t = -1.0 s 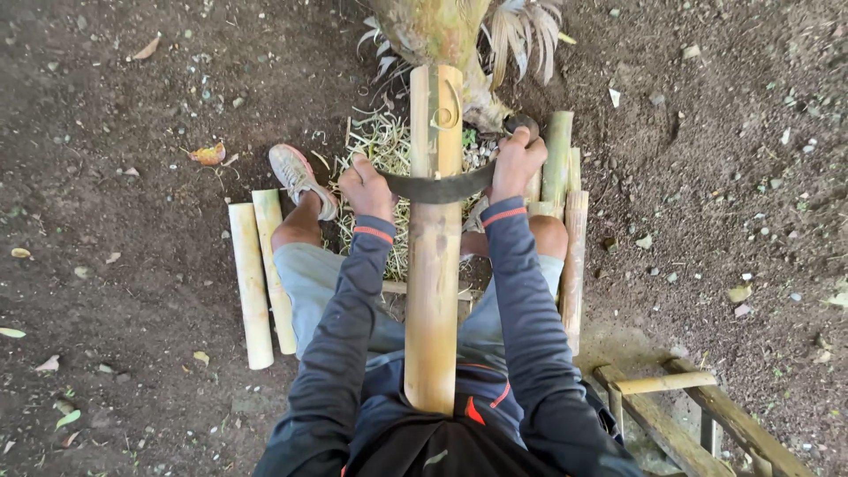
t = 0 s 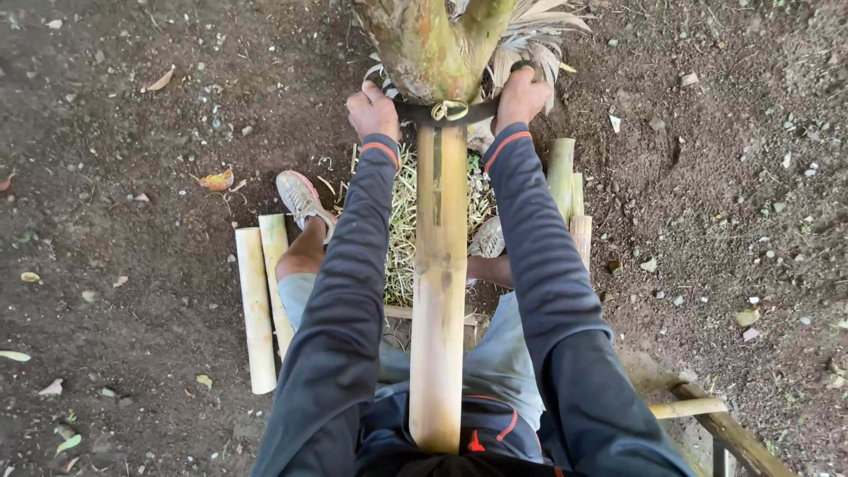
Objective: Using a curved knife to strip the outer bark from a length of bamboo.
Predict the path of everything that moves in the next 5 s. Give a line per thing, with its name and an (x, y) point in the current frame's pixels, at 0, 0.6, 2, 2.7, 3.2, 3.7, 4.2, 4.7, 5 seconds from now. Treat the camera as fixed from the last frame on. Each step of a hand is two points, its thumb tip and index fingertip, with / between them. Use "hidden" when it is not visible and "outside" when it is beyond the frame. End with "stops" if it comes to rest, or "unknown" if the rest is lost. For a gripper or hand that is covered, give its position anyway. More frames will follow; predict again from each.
curved dark knife: (448, 114) (440, 247) (446, 104) (463, 124) (466, 238) (469, 242) (453, 244) (455, 234) (455, 181)
left hand: (366, 79)/(379, 100) (366, 216)/(379, 238) (362, 68)/(382, 93) (378, 75)/(390, 100) (387, 196)/(399, 221) (401, 183)/(408, 204) (373, 207)/(390, 233) (375, 201)/(389, 224) (367, 151)/(381, 162)
right hand: (531, 67)/(528, 79) (526, 182)/(524, 178) (533, 46)/(534, 57) (568, 52)/(566, 45) (542, 191)/(530, 196) (534, 207)/(525, 210) (540, 182)/(534, 182) (538, 164)/(534, 165) (540, 115)/(537, 119)

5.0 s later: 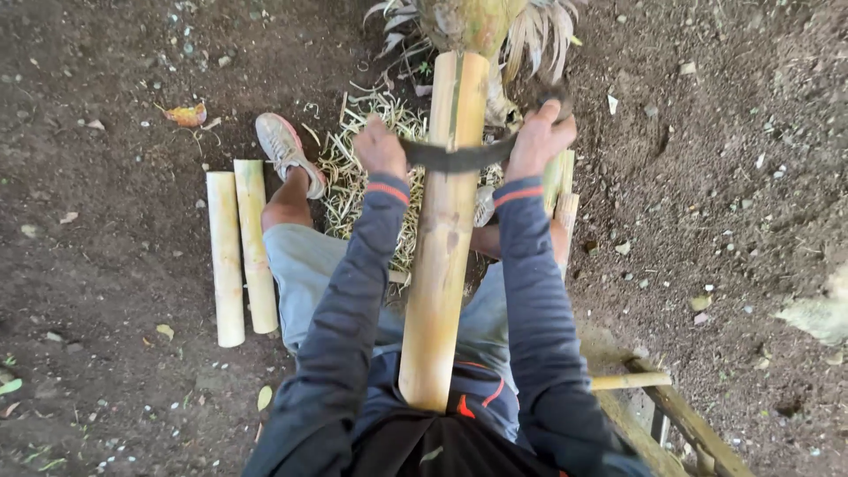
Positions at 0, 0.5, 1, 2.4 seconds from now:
curved dark knife: (458, 159) (470, 78) (458, 204) (478, 173)
left hand: (368, 116)/(380, 130) (380, 32)/(391, 53) (370, 163)/(387, 190) (393, 134)/(399, 148)
right hand: (555, 100)/(550, 103) (570, 20)/(567, 31) (546, 143)/(539, 147) (581, 104)/(582, 103)

